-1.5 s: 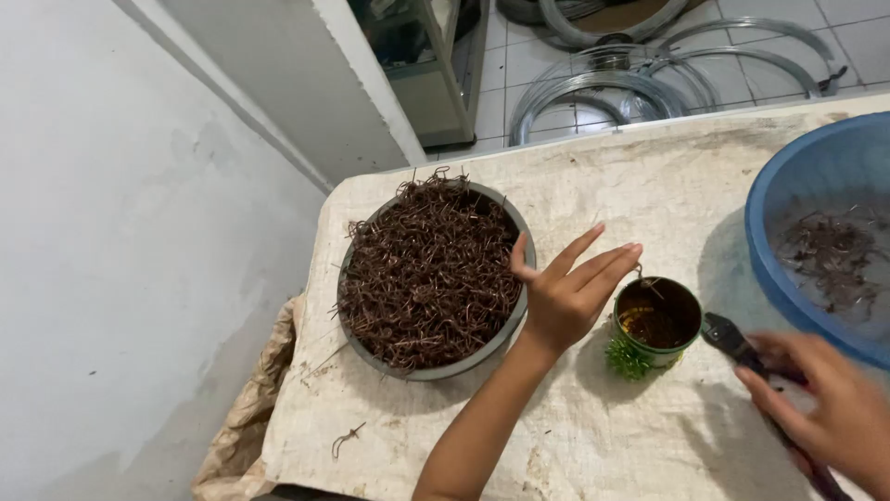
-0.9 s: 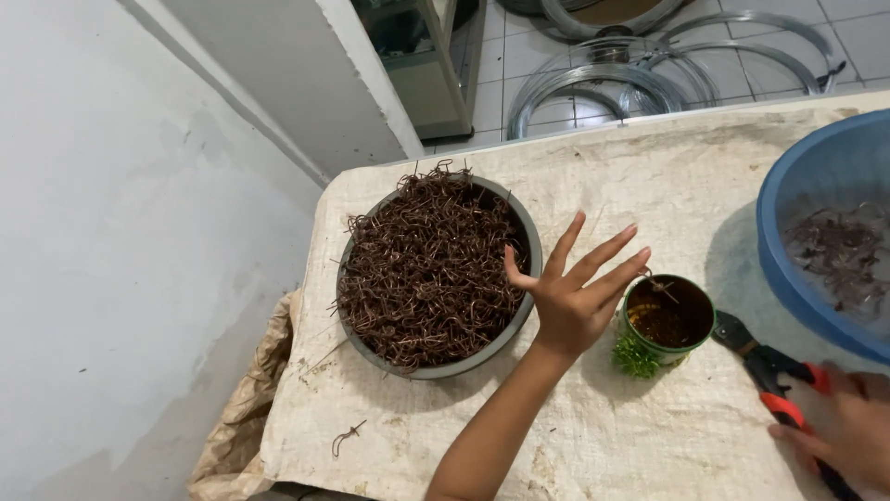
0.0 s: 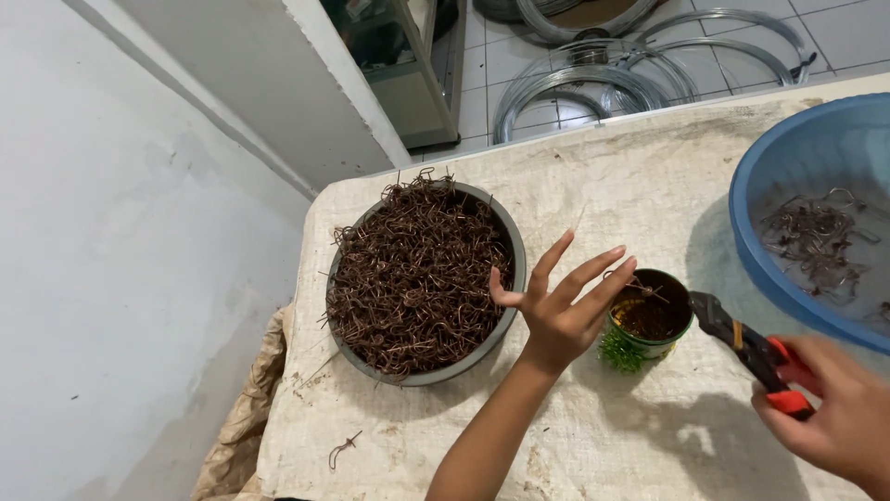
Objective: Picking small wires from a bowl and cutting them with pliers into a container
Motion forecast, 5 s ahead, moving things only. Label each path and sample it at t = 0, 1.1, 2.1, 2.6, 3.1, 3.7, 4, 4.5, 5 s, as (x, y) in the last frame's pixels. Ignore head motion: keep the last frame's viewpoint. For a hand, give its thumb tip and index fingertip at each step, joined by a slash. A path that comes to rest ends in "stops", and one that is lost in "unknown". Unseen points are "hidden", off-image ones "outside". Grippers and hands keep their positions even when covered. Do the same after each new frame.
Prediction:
black cutting pliers with red handles: (758, 356) (729, 340) (717, 344) (716, 324) (713, 320) (711, 318) (711, 317) (717, 327) (763, 316)
left hand: (616, 275)/(632, 264) (645, 264)/(650, 267) (629, 298)/(634, 291) (616, 299)/(640, 299) (629, 301)/(636, 300) (624, 295)/(634, 301) (633, 295)/(643, 305) (630, 303)/(645, 308) (624, 271)/(626, 258)
right hand: (762, 390)/(765, 351) (739, 392)/(746, 335) (705, 391)/(725, 339) (740, 367)/(740, 328) (741, 353)/(754, 323) (730, 361)/(739, 305) (722, 364)/(731, 305) (736, 377)/(742, 314) (770, 364)/(772, 297)

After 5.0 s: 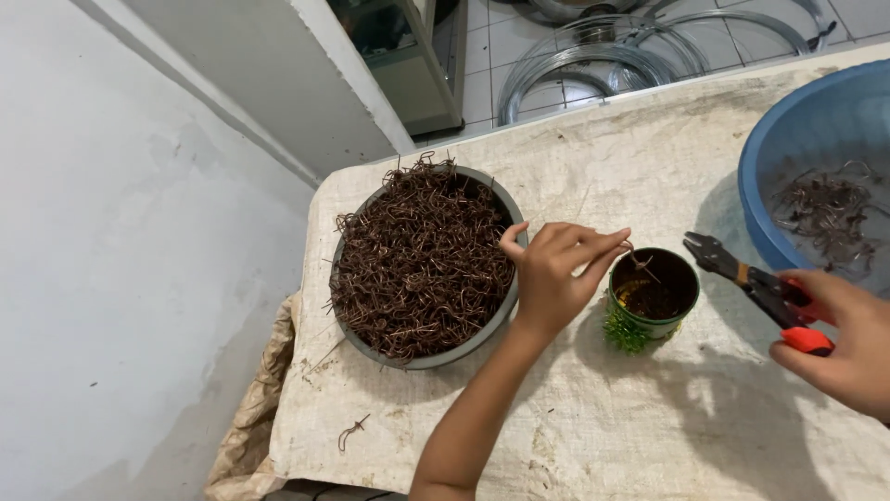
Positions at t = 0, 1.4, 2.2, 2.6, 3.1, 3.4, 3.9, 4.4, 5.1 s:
black cutting pliers with red handles: (769, 295) (737, 332) (720, 341) (722, 343) (735, 328) (738, 332) (808, 332) (883, 359) (766, 326)
small bent rusty wire: (640, 262) (649, 242) (635, 257) (636, 263) (635, 264) (631, 262) (669, 247) hidden hidden
left hand: (623, 251)/(625, 238) (637, 236)/(641, 225) (620, 260)/(628, 245) (619, 259)/(631, 250) (621, 260)/(625, 247) (614, 254)/(617, 240) (652, 226)/(656, 217) (842, 188)/(842, 179) (541, 214)/(541, 196)
right hand: (776, 344)/(779, 275) (746, 380)/(705, 360) (730, 383)/(724, 375) (738, 388)/(746, 372) (751, 374)/(757, 350) (787, 383)/(740, 372) (803, 331)/(771, 369) (876, 394)/(814, 373) (767, 360)/(745, 324)

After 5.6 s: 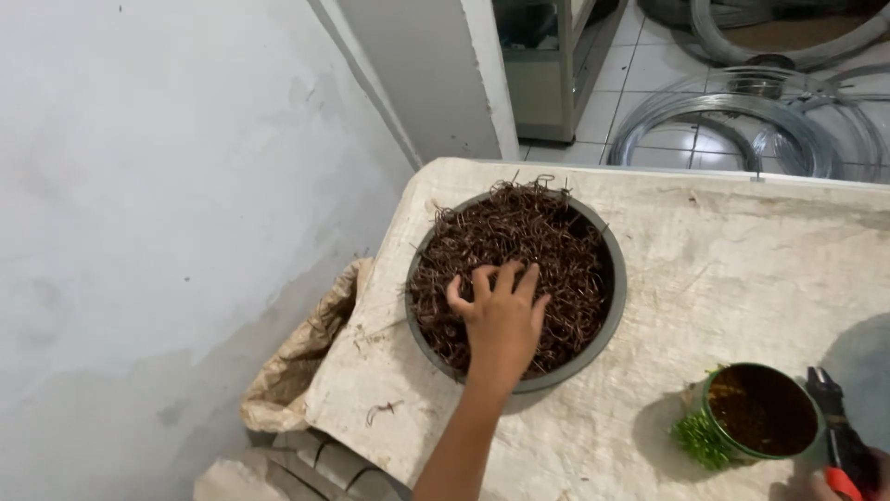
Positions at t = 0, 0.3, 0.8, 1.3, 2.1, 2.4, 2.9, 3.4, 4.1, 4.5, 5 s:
black cutting pliers with red handles: (843, 443) (835, 441) (834, 445) (846, 445) (839, 449) (841, 450) (837, 451) (857, 466) outside outside outside
small U-shaped rusty wire: hidden hidden hidden hidden hidden (558, 241) (554, 245) (631, 273) (798, 363) (803, 361) (813, 372)
left hand: (543, 298)/(534, 272) (551, 274)/(550, 262) (547, 271)/(559, 263) (556, 255)/(550, 252) (554, 258)/(565, 239) (552, 249)/(560, 233) (548, 245)/(557, 238) (629, 282)/(633, 267) (797, 394)/(782, 377) (798, 385)/(792, 373) (797, 392)/(802, 375)
right hand: (803, 457)/(834, 438) (810, 457)/(858, 436) (782, 478)/(851, 451) (819, 478)/(860, 454) (814, 484)/(847, 450) (814, 487)/(850, 455) (811, 488)/(847, 458) outside/(867, 462) unknown

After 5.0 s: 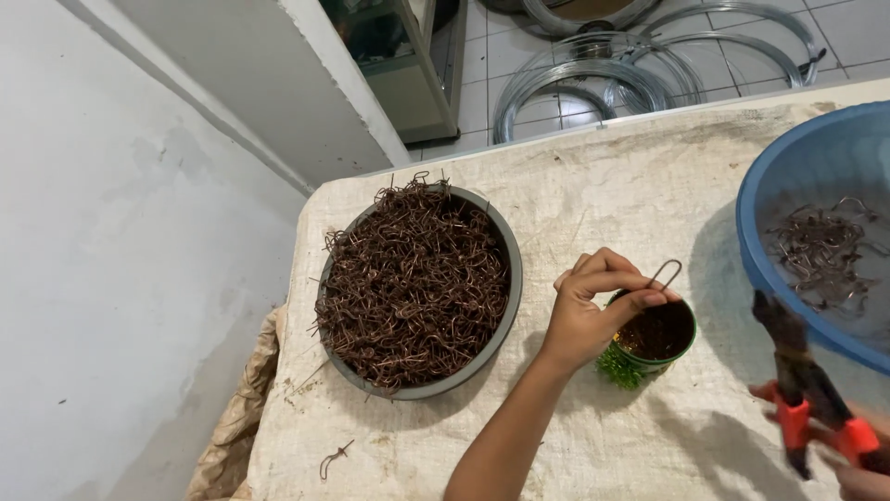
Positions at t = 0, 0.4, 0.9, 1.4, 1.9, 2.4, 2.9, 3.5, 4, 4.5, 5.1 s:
black cutting pliers with red handles: (807, 383) (831, 375) (769, 386) (759, 396) (760, 393) (761, 386) (746, 361) (763, 356) (800, 393) (773, 394) (768, 375)
small U-shaped rusty wire: (665, 277) (663, 278) (672, 298) (675, 314) (681, 328) (680, 335) (660, 325) (661, 306) (728, 260) outside hidden
left hand: (659, 298)/(658, 283) (658, 302)/(658, 286) (652, 314)/(656, 302) (653, 310)/(670, 316) (651, 314)/(669, 326) (656, 323)/(670, 331) (638, 325)/(652, 324) (649, 325)/(647, 314) (722, 284)/(719, 276) outside (519, 294)/(523, 281)
right hand: (827, 470)/(772, 386) (817, 434)/(796, 380) (804, 455)/(779, 442) (779, 465)/(750, 428) (779, 467)/(750, 416) (776, 435)/(772, 404) (783, 403)/(787, 386) (803, 402)/(806, 374) (777, 444)/(783, 415) (756, 436)/(748, 418) (782, 448)/(755, 427)

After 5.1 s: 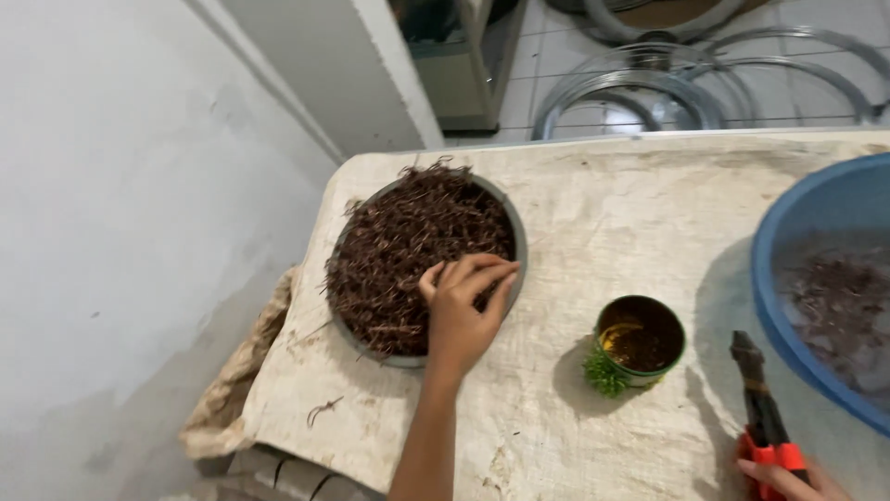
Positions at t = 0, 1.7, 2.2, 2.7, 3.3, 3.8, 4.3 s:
black cutting pliers with red handles: (762, 413) hidden (763, 417) (727, 414) (702, 398) (700, 390) (715, 394)
small hooked rusty wire: hidden (548, 303) (631, 292) (631, 297) (629, 299) stops
left hand: (513, 280)/(519, 269) (547, 286)/(550, 277) (626, 307)/(636, 292) (639, 310)/(636, 276) (630, 305)/(637, 281) (625, 305)/(636, 273) (628, 314)/(635, 255)

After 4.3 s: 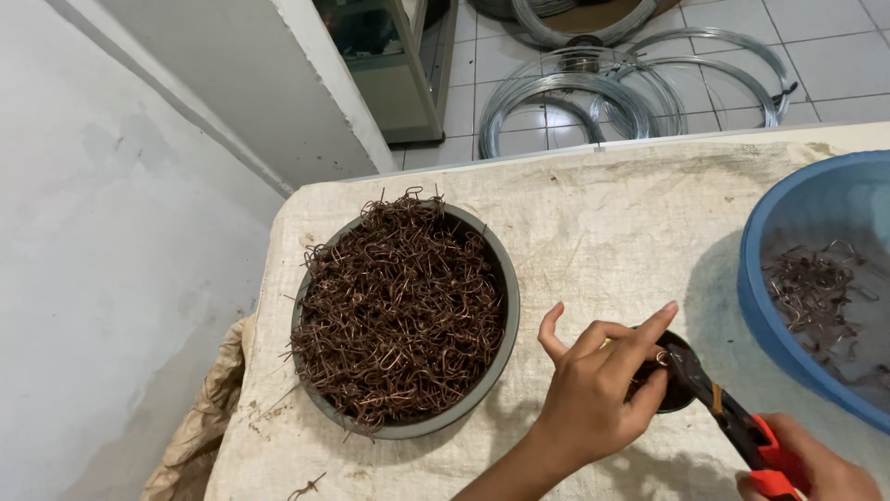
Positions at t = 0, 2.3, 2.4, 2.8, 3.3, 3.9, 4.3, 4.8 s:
black cutting pliers with red handles: (734, 422) hidden hidden (730, 426) (739, 430) (742, 436) stops
small hooked rusty wire: (661, 358) (647, 365) (643, 355) (644, 357) (640, 362) (648, 372) (650, 381) (654, 386)
left hand: (665, 371)/(669, 310) (625, 381)/(624, 387) (621, 378)/(622, 384) (615, 379)/(621, 392) (610, 391)/(617, 391) (617, 401)/(620, 395) (615, 414)/(622, 401) (622, 397)/(631, 404)

